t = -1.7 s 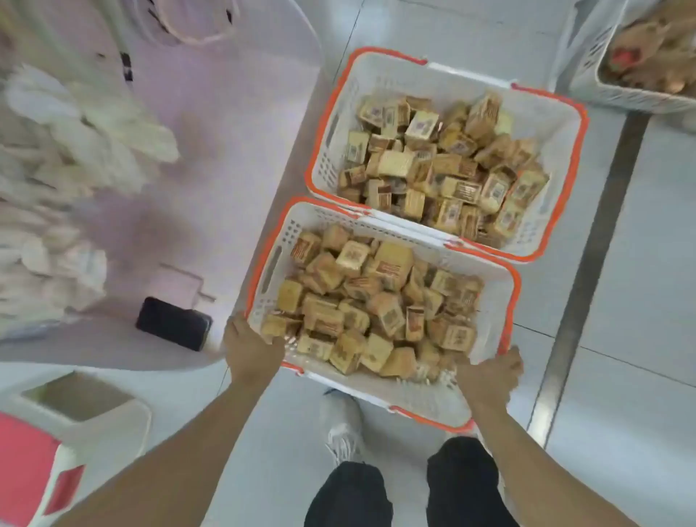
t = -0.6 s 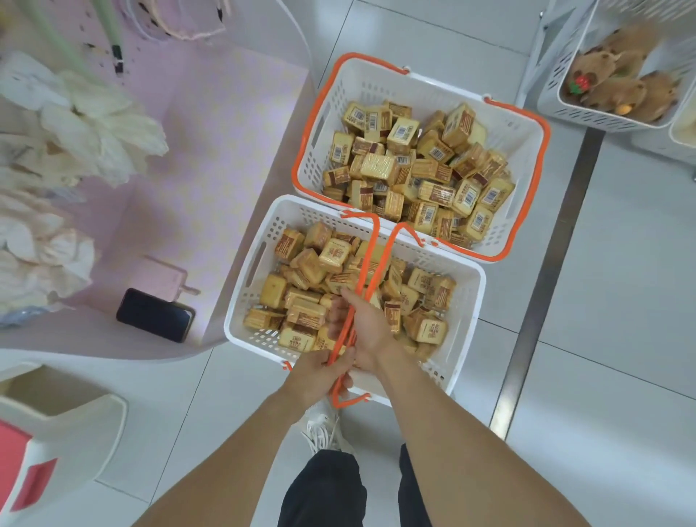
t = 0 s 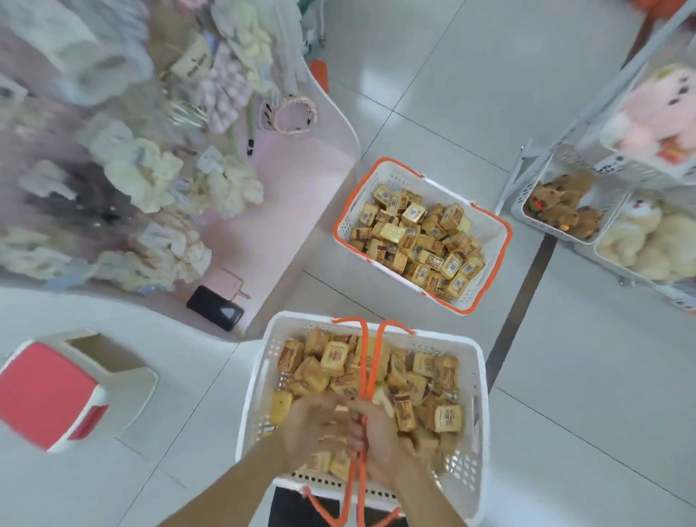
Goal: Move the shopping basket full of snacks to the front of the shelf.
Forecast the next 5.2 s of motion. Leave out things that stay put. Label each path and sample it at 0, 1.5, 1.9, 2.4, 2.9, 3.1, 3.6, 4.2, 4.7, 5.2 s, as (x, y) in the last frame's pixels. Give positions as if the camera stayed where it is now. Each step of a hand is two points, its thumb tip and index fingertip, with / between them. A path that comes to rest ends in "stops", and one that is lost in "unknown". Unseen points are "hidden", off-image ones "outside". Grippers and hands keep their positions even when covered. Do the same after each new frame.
white basket with orange handles: (364, 411) outside outside outside outside outside outside stops
left hand: (345, 412)/(356, 410) outside outside outside outside outside outside outside (208, 498)/(213, 500) (375, 256)/(375, 262)
right hand: (347, 406)/(356, 420) outside outside outside outside outside outside outside outside (501, 302)/(496, 304)

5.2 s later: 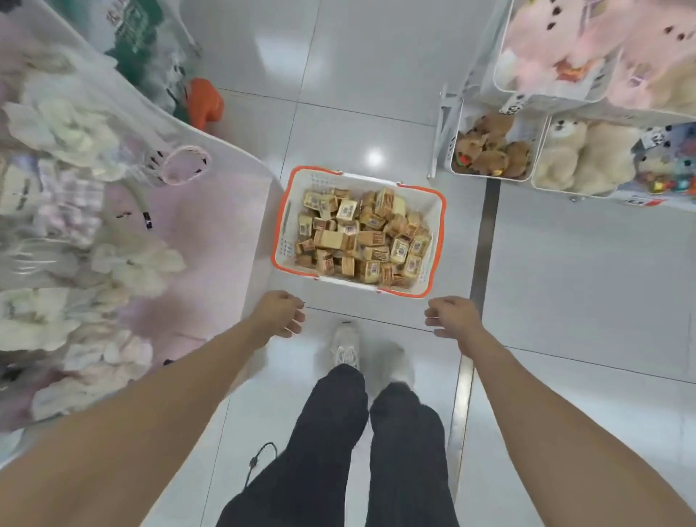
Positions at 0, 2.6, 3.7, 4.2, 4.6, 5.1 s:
white basket with orange handles: (359, 233) outside outside outside outside outside
left hand: (297, 305)/(300, 310) outside outside outside outside outside

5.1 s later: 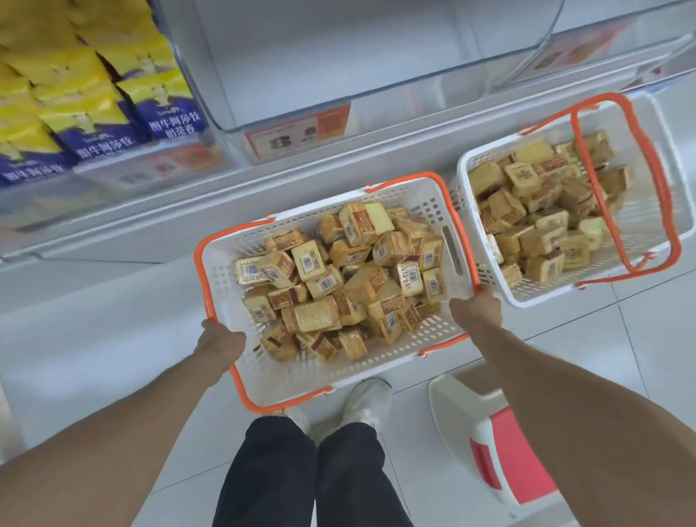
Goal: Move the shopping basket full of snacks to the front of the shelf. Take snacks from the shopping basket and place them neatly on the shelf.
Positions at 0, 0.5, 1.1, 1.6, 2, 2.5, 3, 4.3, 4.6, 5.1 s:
white basket with orange handles: (574, 198) (574, 198) (576, 199) (568, 207) (578, 207) (566, 207) stops
white basket with orange handles: (339, 291) (356, 281) (371, 277) stops
small yellow wrapped snack pack: hidden hidden hidden hidden hidden hidden hidden (428, 235) (473, 221) (522, 206)
small yellow wrapped snack pack: hidden hidden hidden hidden hidden hidden hidden (468, 233) (606, 194) (601, 172)
left hand: (236, 339)/(209, 327) (257, 339)/(228, 323) (375, 268)/(377, 284) (555, 243)/(555, 251) outside/(640, 225) (521, 269)/(500, 278) (465, 233)/(446, 226) (431, 230)/(416, 232) (471, 240)/(476, 193) (523, 236)/(530, 180)
right hand: (454, 302)/(479, 288) (489, 299)/(498, 302) (606, 226)/(602, 232) outside/(686, 208) (624, 229)/(604, 246) outside (591, 178)/(583, 179) (476, 250)/(468, 210) (616, 213)/(584, 191) (586, 218)/(586, 163)

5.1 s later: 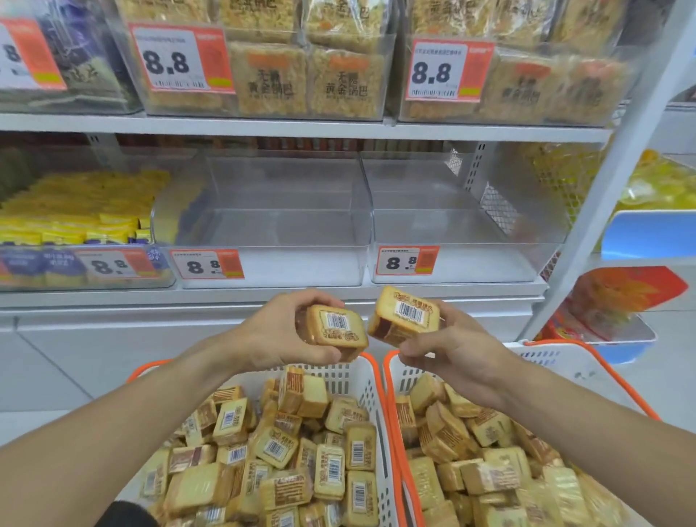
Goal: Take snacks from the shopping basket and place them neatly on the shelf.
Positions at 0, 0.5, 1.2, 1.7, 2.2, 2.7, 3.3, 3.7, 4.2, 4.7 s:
small yellow wrapped snack pack: (335, 329) (328, 319) (323, 315) (343, 311) (332, 321) (309, 297) (222, 214) (230, 200) stops
small yellow wrapped snack pack: (405, 316) (379, 286) (355, 295) (378, 275) (339, 306) (318, 279) (217, 221) (226, 214) stops
left hand: (337, 359)/(342, 310) (334, 309)/(335, 302) (329, 310)/(331, 314) (340, 323)/(346, 313) (344, 306)/(350, 308) (259, 265)/(254, 260) (215, 289)/(211, 248) (199, 296)/(208, 247) (197, 296)/(204, 247) (270, 439)/(263, 422)
right hand: (400, 356)/(397, 311) (373, 314)/(370, 288) (347, 323)/(359, 283) (376, 289)/(382, 269) (337, 336)/(338, 282) (320, 288)/(309, 279) (216, 222)/(224, 203) (231, 218)/(246, 192) (234, 194)/(229, 194) (305, 417)/(314, 394)

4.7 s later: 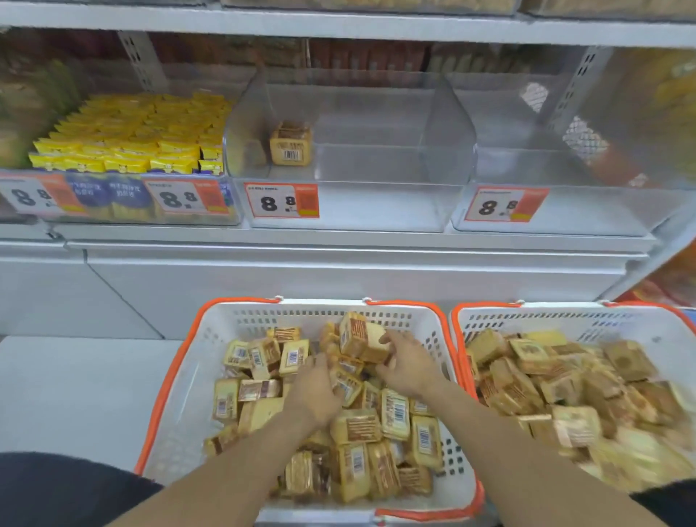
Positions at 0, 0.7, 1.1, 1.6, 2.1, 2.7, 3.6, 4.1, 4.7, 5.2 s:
small yellow wrapped snack pack: (364, 338) (342, 330) (323, 341) (299, 305) (301, 281) (319, 297) (319, 286) (317, 262) (334, 251) (310, 111)
small yellow wrapped snack pack: hidden (373, 342) (373, 335) (379, 289) (429, 233) (385, 253) (352, 266) (359, 251) (345, 238) (290, 118)
left hand: (339, 382)/(330, 365) (355, 356)/(354, 335) (319, 339)/(303, 316) (307, 273)/(316, 286) (326, 262)/(328, 275) (336, 256)/(364, 295) (325, 231)/(357, 270) (349, 227)/(344, 248) (335, 236)/(327, 227) (296, 214)/(275, 174)
right hand: (374, 364)/(380, 342) (367, 365)/(370, 339) (352, 367)/(355, 341) (379, 305)/(369, 282) (424, 245)/(431, 217) (389, 249)/(379, 247) (339, 296)/(354, 253) (375, 228)/(363, 236) (352, 235)/(352, 214) (288, 119)/(311, 93)

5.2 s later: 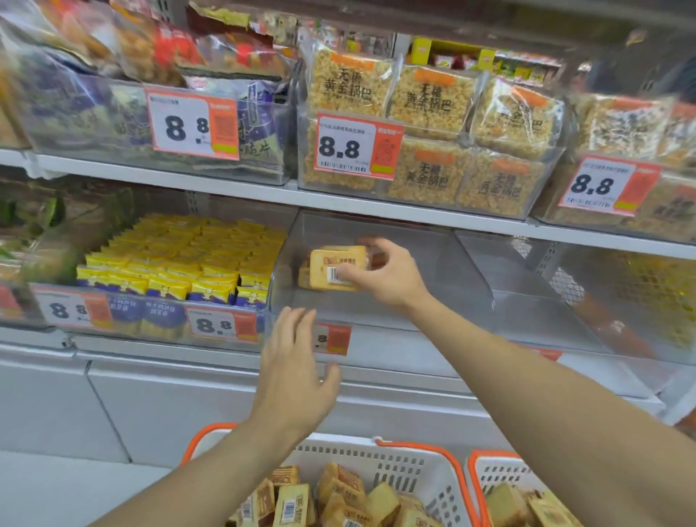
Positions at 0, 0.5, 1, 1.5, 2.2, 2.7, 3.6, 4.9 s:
small yellow wrapped snack pack: (350, 261) (313, 282) stops
small yellow wrapped snack pack: (335, 268) (308, 296) stops
small yellow wrapped snack pack: hidden hidden hidden outside outside (378, 435) (405, 419) (312, 308)
small yellow wrapped snack pack: hidden hidden hidden outside outside (447, 437) (413, 451) (316, 297)
left hand: (331, 357)/(313, 313) (319, 393)/(313, 331) (317, 383)/(311, 325) (328, 508)/(328, 496) outside (366, 409)/(379, 408) (417, 436)/(402, 411) (321, 384)/(304, 309)
right hand: (335, 271)/(353, 247) (309, 306)/(319, 273) (334, 282)/(348, 262) (395, 491)/(391, 488) outside (437, 435)/(429, 423) (411, 434)/(412, 390) (308, 314)/(324, 296)

